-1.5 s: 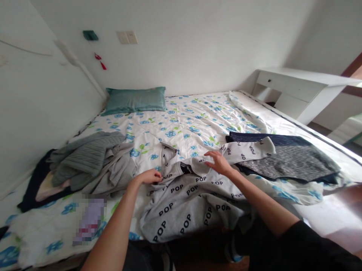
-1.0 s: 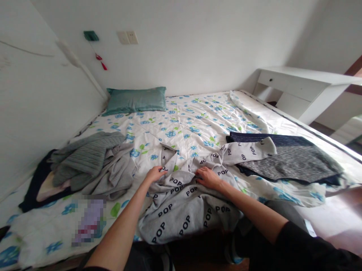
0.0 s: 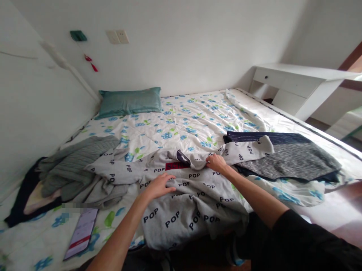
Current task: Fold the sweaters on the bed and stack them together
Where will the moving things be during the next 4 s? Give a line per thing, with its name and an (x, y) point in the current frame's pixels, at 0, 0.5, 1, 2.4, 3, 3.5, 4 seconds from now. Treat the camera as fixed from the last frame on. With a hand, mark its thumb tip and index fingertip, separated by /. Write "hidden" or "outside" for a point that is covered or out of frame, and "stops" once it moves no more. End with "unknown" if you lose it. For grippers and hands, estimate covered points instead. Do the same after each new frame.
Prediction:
gray sweater with POP print: (188, 192) (187, 185) (188, 187) (188, 193) (187, 193) (187, 190) hidden
left hand: (178, 189)/(177, 180) (203, 219)/(207, 214) (202, 232)/(215, 203) (170, 195)/(173, 186) (151, 166)/(153, 160) (157, 152)/(159, 152) unknown
right hand: (208, 161)/(207, 158) (217, 180)/(221, 176) (247, 204)/(238, 196) (228, 192)/(235, 190) (228, 191)/(232, 189) (213, 178)/(213, 173) (213, 183)/(210, 176)

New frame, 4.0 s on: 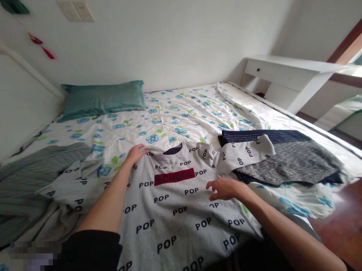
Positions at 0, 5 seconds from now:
right hand: (212, 201)/(207, 190) (187, 142)/(186, 138)

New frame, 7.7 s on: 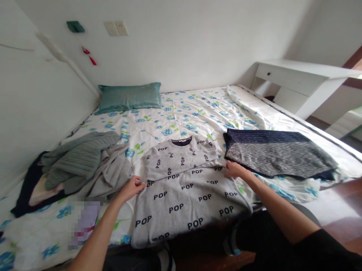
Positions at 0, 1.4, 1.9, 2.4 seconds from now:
gray sweater with POP print: (188, 190) (187, 177) (190, 180) (190, 185)
left hand: (148, 186)/(143, 184) (158, 156)/(155, 155) (154, 207)/(152, 206) (147, 248)/(137, 245)
right hand: (226, 177)/(225, 172) (212, 147)/(213, 148) (228, 182)/(232, 181) (244, 206)/(249, 200)

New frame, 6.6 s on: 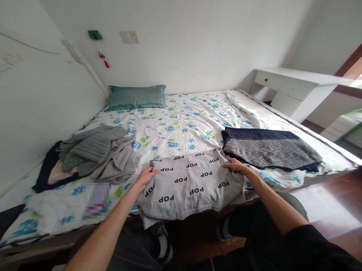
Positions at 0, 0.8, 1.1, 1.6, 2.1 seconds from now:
right hand: (221, 165)/(222, 164) (224, 170)/(225, 163) (217, 196)/(213, 186) (213, 204)/(213, 202) (205, 194)/(199, 184)

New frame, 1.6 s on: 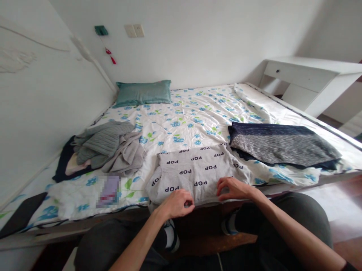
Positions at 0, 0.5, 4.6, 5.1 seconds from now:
gray sweater with POP print: (197, 177) (196, 176) (275, 131) (275, 131)
light taupe ribbed sweater: (127, 154) (127, 154) hidden (217, 163)
left hand: (192, 204)/(192, 206) (186, 185)/(187, 174) unknown
right hand: (218, 199)/(218, 197) (210, 189)/(204, 179) (203, 160)/(202, 161) unknown

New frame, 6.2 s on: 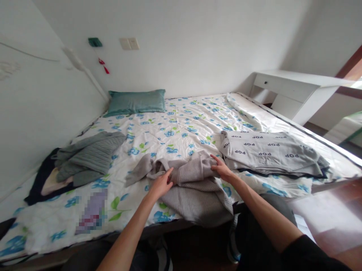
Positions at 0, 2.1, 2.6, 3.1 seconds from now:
light taupe ribbed sweater: (192, 187) (140, 221) (180, 101) (180, 178)
right hand: (211, 169)/(208, 157) (250, 190)/(244, 193) (246, 57)/(237, 72) (248, 186)/(241, 192)

